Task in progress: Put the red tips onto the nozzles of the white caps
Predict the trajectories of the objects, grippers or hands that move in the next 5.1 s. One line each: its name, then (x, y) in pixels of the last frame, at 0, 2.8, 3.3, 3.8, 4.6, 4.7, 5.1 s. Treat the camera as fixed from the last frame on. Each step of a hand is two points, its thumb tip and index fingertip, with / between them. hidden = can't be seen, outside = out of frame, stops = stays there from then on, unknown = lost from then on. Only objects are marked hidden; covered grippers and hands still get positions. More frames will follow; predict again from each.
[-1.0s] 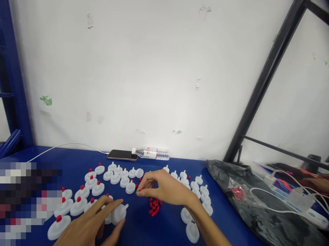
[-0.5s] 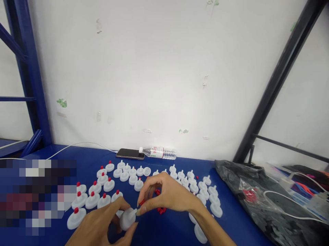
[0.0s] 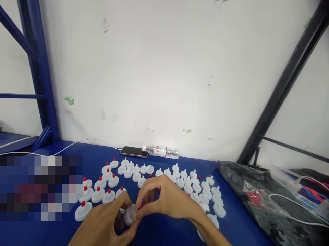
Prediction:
white nozzle cap: (130, 215) (136, 197) stops
white nozzle cap: (142, 182) (144, 185) (135, 199) (136, 199) (137, 199) (137, 199) (139, 202)
small red tip: (139, 208) (138, 190) stops
small red tip: hidden hidden hidden hidden (147, 191) (147, 190) (148, 200)
left hand: (134, 212)/(133, 216) (132, 204)/(134, 193) (134, 209)/(135, 188) (135, 209)/(138, 185) (136, 206)/(138, 188) (136, 206)/(138, 188) (136, 211)/(141, 189)
right hand: (133, 224)/(134, 212) (146, 181)/(143, 177) (152, 184)/(152, 188) (163, 203)/(162, 201) (147, 198)/(146, 193) (147, 197)/(146, 192) (151, 205)/(146, 189)

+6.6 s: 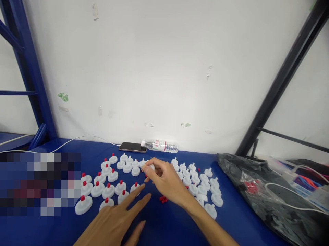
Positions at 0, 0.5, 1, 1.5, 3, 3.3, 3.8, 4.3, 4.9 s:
white nozzle cap: (150, 169) (139, 190) hidden hidden hidden hidden hidden hidden hidden
white nozzle cap: (167, 166) (167, 166) (167, 166) (167, 166) (167, 166) (167, 167) (166, 167) (151, 166) (141, 193)
left hand: (137, 218)/(149, 197) (123, 197)/(130, 184) (130, 204)/(142, 198) (119, 212)/(143, 206) (132, 199)/(137, 193) (135, 198)/(136, 195) (135, 204)/(138, 194) (137, 204)/(139, 194) (134, 206)/(138, 199)
right hand: (144, 168)/(143, 173) (138, 183)/(136, 186) (151, 178)/(149, 177) (148, 176)/(147, 179) (141, 192)/(131, 196) (154, 168)/(146, 168) (169, 165)/(165, 164) (153, 162)/(156, 164) (137, 210)/(133, 191)

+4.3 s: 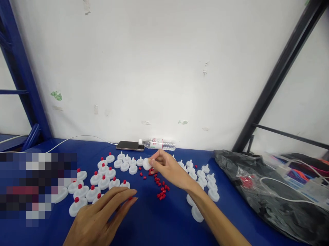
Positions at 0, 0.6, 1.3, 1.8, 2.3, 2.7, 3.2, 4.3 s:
white nozzle cap: (148, 163) (137, 191) (132, 188) (134, 188) (153, 158) (160, 159) (165, 160) (136, 199)
left hand: (133, 202)/(135, 192) (130, 204)/(134, 197) (130, 203)/(135, 198) (131, 200)/(137, 195) (130, 192)/(130, 175) (125, 190)/(124, 171) (127, 197)/(133, 187) (138, 206)/(140, 190)
right hand: (149, 160)/(152, 162) (132, 207)/(128, 189) (135, 218)/(124, 183) (130, 214)/(123, 183) (146, 165)/(150, 155) (156, 153)/(157, 154) (165, 156)/(162, 158) (141, 196)/(139, 190)

